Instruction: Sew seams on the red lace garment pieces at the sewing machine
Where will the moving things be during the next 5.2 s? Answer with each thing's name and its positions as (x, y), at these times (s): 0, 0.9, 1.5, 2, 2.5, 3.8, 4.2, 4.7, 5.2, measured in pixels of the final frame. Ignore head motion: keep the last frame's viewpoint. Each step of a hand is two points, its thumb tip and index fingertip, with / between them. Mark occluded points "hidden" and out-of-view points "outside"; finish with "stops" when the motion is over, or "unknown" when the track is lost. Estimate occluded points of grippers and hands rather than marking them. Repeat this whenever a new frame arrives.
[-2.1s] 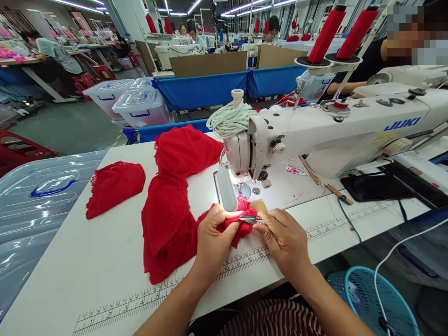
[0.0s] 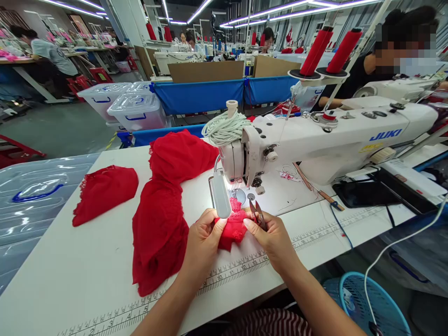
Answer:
small red lace garment piece: (233, 227) (234, 228) (232, 227) (229, 227) (238, 238) stops
metal thread snips: (258, 217) (259, 215) (259, 217) (261, 219) (262, 221) (258, 224) (258, 220) (253, 224) (253, 225)
left hand: (228, 217)/(224, 228) (226, 218)/(223, 230) (221, 217)/(221, 234) (238, 235)/(237, 231) (233, 225)/(233, 245) (231, 220)/(230, 231) (236, 223)/(236, 229) stops
right hand: (246, 220)/(249, 229) (247, 220)/(248, 229) (247, 223)/(242, 227) (246, 225)/(238, 221) (254, 220)/(245, 214) (246, 222)/(247, 234) (247, 221)/(249, 230) (245, 222)/(246, 233) (244, 225)/(244, 234)

